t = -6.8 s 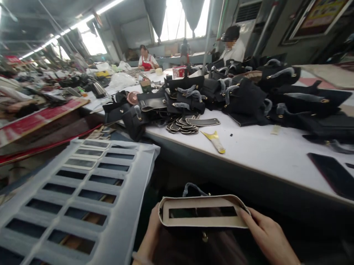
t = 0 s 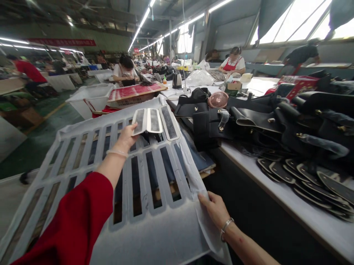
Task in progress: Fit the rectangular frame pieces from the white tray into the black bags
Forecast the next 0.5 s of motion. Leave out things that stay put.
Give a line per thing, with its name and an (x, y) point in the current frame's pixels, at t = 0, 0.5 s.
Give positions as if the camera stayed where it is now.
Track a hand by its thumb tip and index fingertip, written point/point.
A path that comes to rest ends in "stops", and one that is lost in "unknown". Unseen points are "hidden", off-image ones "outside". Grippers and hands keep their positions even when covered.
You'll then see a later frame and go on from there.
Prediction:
white slotted tray: (127, 169) (134, 187)
cream rectangular frame piece: (139, 121) (135, 108)
cream rectangular frame piece: (154, 120) (155, 101)
left hand: (138, 122)/(140, 122) (133, 114)/(138, 109)

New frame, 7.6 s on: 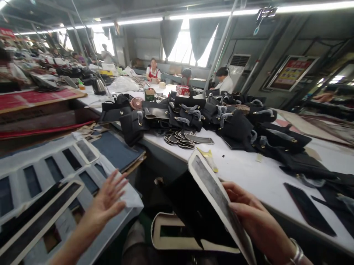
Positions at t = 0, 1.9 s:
cream rectangular frame piece: (218, 202) (187, 239)
right hand: (224, 203)/(216, 190) (221, 260)/(187, 225)

